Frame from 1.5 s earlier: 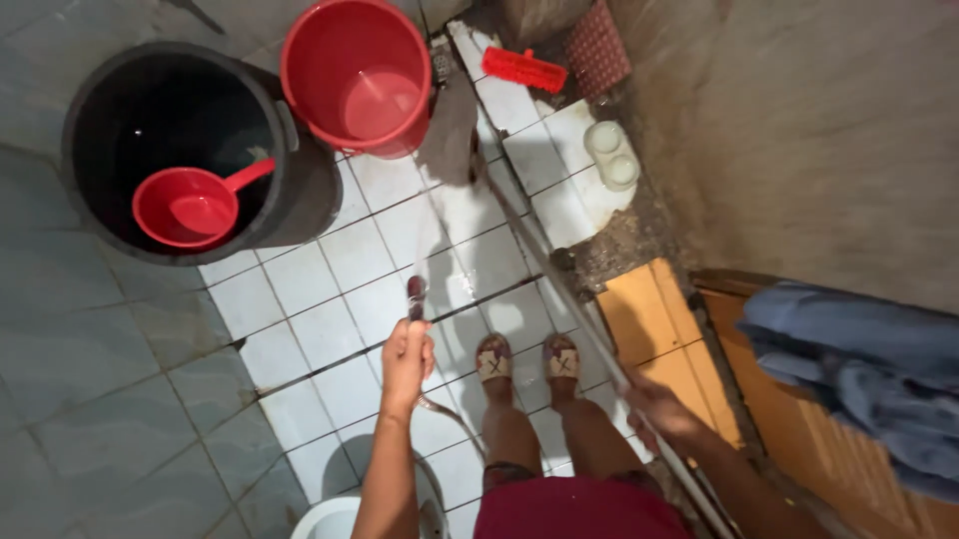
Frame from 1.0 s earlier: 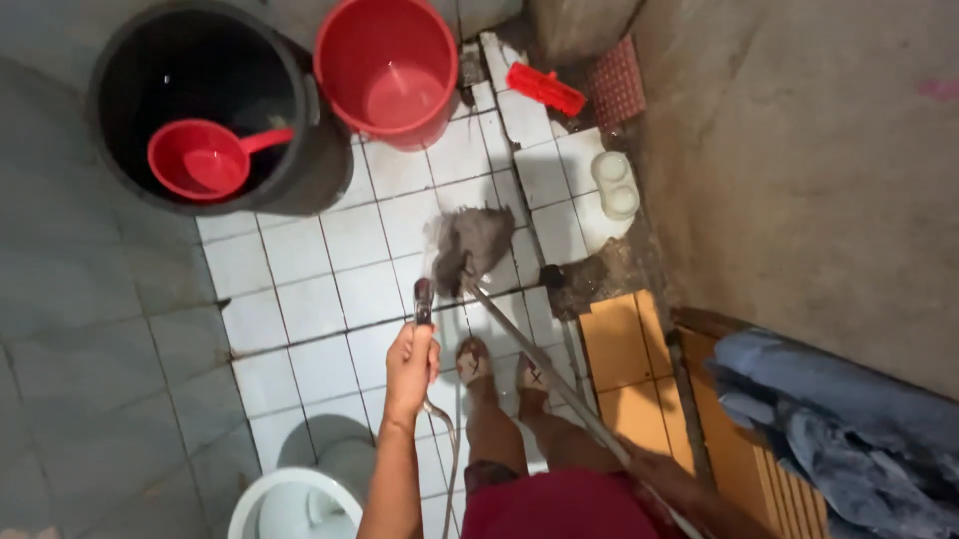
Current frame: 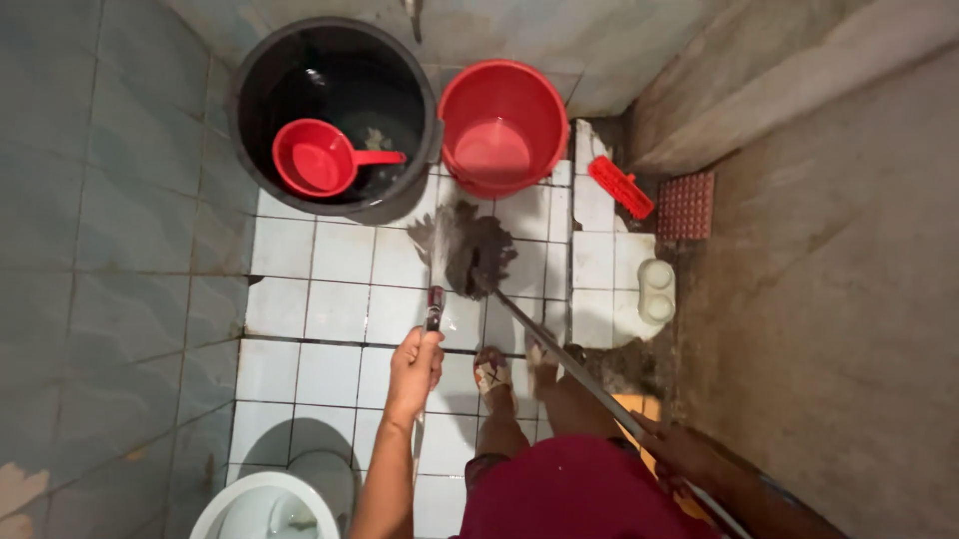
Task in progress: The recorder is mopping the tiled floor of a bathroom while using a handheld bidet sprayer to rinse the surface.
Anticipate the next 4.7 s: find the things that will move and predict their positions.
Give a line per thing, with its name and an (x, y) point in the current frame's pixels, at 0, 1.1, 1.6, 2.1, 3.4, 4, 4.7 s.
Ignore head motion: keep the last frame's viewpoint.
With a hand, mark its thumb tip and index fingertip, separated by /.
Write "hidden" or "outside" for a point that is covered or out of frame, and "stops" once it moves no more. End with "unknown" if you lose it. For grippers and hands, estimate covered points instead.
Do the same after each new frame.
string mop with metal pole and blue grip: (563, 359) (495, 240) (495, 240) (495, 240) (596, 386) (524, 293) (514, 326)
chrome handheld bidet sprayer: (433, 313) (447, 244) (450, 256) (444, 248) (444, 342) (452, 334) (421, 343)
red plastic bucket: (502, 129) (502, 129) (486, 94) (533, 129) stops
left hand: (438, 335)/(442, 344) (451, 259)/(455, 264) (450, 269)/(453, 273) (449, 266)/(454, 268) (445, 362)/(450, 373) (454, 357)/(454, 371) (421, 363)/(425, 374)
right hand: (636, 434)/(627, 414) (550, 166)/(549, 187) (577, 151)/(573, 148) (613, 193)/(609, 202) (683, 530)/(675, 511) (563, 371)/(565, 349) (572, 440)/(568, 423)

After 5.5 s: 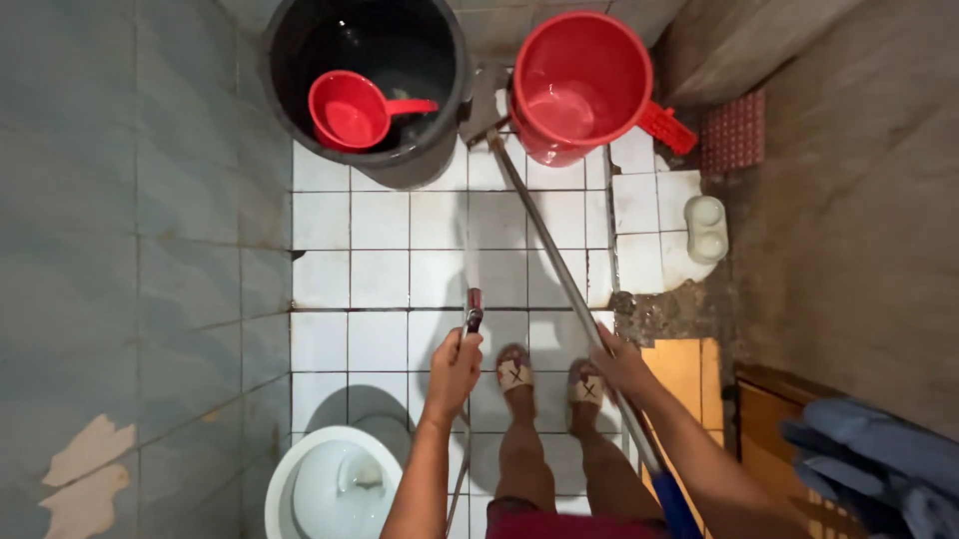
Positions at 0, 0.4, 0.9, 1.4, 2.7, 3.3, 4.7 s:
string mop with metal pole and blue grip: (551, 252) (569, 299) (531, 229) (565, 289) (552, 258) (616, 382) (603, 293)
chrome handheld bidet sprayer: (472, 314) (479, 301) (482, 305) (477, 333) (498, 331) (514, 360) (481, 362)
left hand: (474, 335)/(477, 346) (481, 329)/(483, 334) (481, 324)/(481, 333) (482, 356)/(484, 367) (503, 352)/(504, 361) (516, 383)/(519, 397) (489, 383)/(497, 392)
right hand: (590, 348)/(597, 321) (626, 415)/(627, 394) (541, 266)/(542, 264) (615, 379)/(613, 368) (589, 332)/(587, 313) (733, 515)/(719, 498) (717, 375)/(708, 344)

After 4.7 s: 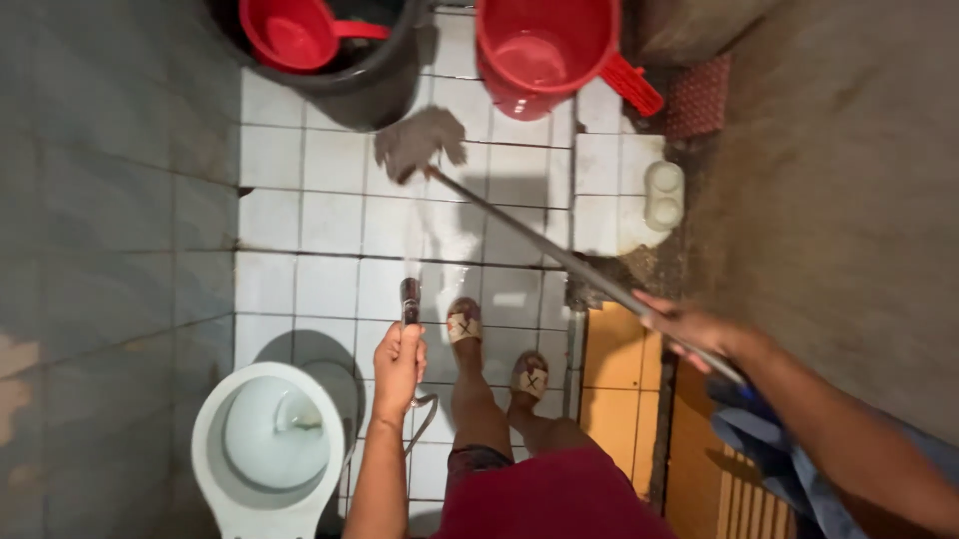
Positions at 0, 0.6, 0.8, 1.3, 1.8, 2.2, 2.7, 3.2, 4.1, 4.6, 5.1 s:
string mop with metal pole and blue grip: (539, 241) (530, 300) (539, 303) (408, 231) (385, 240) (418, 243) (312, 272) (291, 262) (284, 254) (293, 146) (263, 201)
chrome handheld bidet sprayer: (409, 305) (366, 298) (371, 304) (337, 306) (252, 337) (251, 327) (215, 329) (204, 326) (161, 296) (164, 291) (168, 286)
left hand: (415, 326)/(425, 336) (375, 316)/(385, 327) (377, 323)/(389, 333) (349, 326)/(360, 338) (267, 347)/(286, 355) (263, 344)/(287, 347) (228, 349)/(248, 347) (207, 346)/(230, 349) (181, 316)/(195, 324) (184, 310)/(195, 323) (188, 306)/(200, 320)
right hand: (642, 324)/(639, 296) (660, 432)/(649, 391) (689, 414)/(679, 376) (485, 276)/(484, 252) (492, 308)/(474, 274) (532, 319)/(530, 288) (357, 327)/(369, 299) (332, 311)/(337, 298) (333, 337)/(346, 310) (334, 168)/(337, 187) (321, 282)/(335, 259)

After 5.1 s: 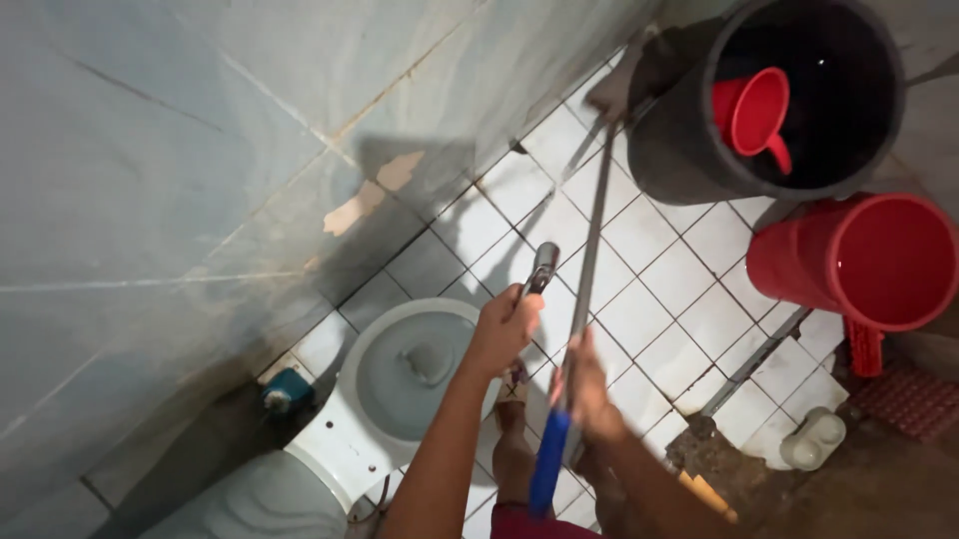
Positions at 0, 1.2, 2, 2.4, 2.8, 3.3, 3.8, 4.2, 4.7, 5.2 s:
string mop with metal pole and blue grip: (593, 240) (588, 256) (652, 203) (633, 273) (624, 352) (623, 353) (644, 380) (670, 411) (688, 336) (708, 439)
chrome handheld bidet sprayer: (541, 271) (545, 291) (545, 304) (537, 313) (557, 328) (564, 353) (569, 349) (573, 363) (622, 360) (618, 382)
left hand: (540, 300)/(534, 316) (544, 316)/(537, 333) (544, 327)/(539, 342) (538, 340)/(538, 351) (555, 354)/(556, 366) (560, 374)/(566, 379) (566, 373)/(568, 385) (571, 389)/(573, 402) (617, 387)/(615, 400) (610, 402)/(613, 417)
right hand: (578, 339)/(590, 324) (567, 353)/(575, 337) (645, 249)/(635, 255) (630, 363)/(631, 346) (675, 512)/(677, 476) (662, 478)/(659, 440) (703, 534)/(698, 492) outside (736, 459)/(728, 435) outside

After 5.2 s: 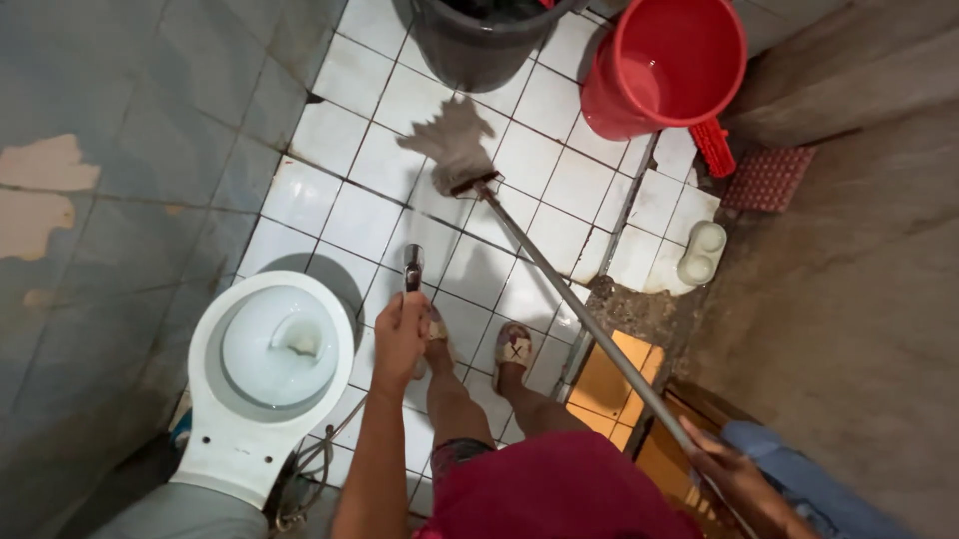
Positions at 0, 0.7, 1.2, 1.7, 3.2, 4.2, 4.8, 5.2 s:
string mop with metal pole and blue grip: (557, 284) (487, 271) (456, 230) (498, 241) (492, 260) (467, 299) (425, 275) (517, 316)
chrome handheld bidet sprayer: (412, 273) (333, 279) (347, 300) (406, 327) (355, 329) (335, 338) (322, 331) (326, 419)
left hand: (412, 294)/(423, 306) (342, 291)/(361, 306) (357, 315)/(374, 328) (406, 339)/(424, 353) (361, 339)/(381, 344) (349, 352)/(369, 358) (336, 349)/(354, 357) (340, 421)/(363, 425)
right hand: (682, 438)/(678, 415) (572, 388)/(566, 356) (552, 314)/(545, 281) (650, 363)/(636, 320) (606, 324)/(592, 294) (579, 364)/(567, 352) (541, 340)/(528, 316) (650, 412)/(629, 391)

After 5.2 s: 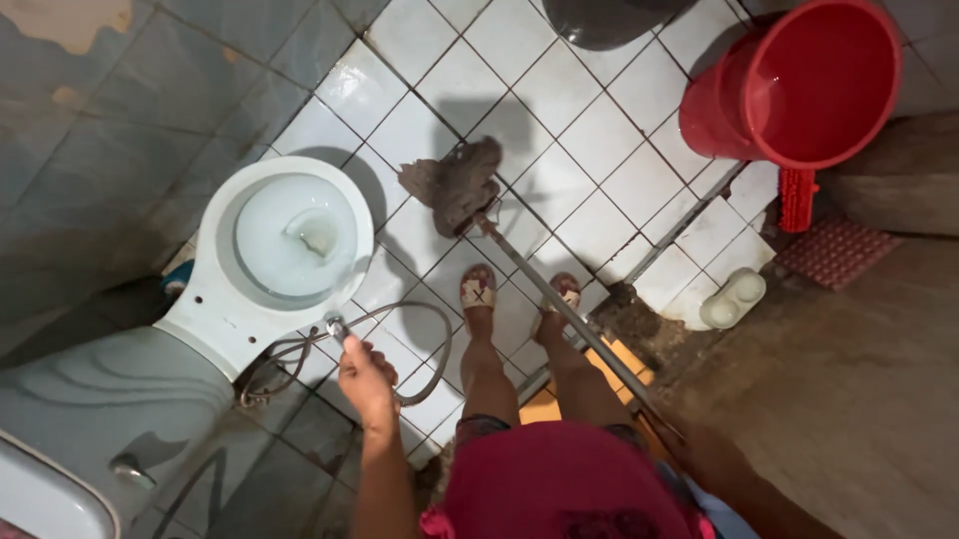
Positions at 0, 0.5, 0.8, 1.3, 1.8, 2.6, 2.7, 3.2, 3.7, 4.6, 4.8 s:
string mop with metal pole and blue grip: (551, 296) (470, 208) (562, 238) (617, 294) (595, 210) (596, 337) (610, 324) (643, 247) (614, 279) (641, 322) (616, 369)
chrome handheld bidet sprayer: (339, 331) (424, 289) (523, 263) (533, 248) (547, 245) (571, 272) (575, 267) (582, 243) (575, 331) (576, 357) (577, 359)
left hand: (352, 337)/(371, 348) (414, 302)/(430, 321) (513, 285)/(517, 303) (529, 266)/(533, 288) (543, 262)/(543, 283) (562, 292)/(550, 313) (564, 283)/(553, 305) (570, 262)/(560, 281) (557, 342)/(548, 355) (557, 369)/(542, 387) (556, 375)/(543, 386)
right hand: (650, 436)/(637, 409) (527, 282)/(523, 251) (639, 370)/(636, 338) (665, 433)/(670, 410) (613, 297)/(619, 265) (596, 457)/(606, 435) (604, 424)/(608, 405) (630, 299)/(636, 290) (574, 373)/(589, 351) (609, 437)/(618, 410) (577, 519)/(584, 494)

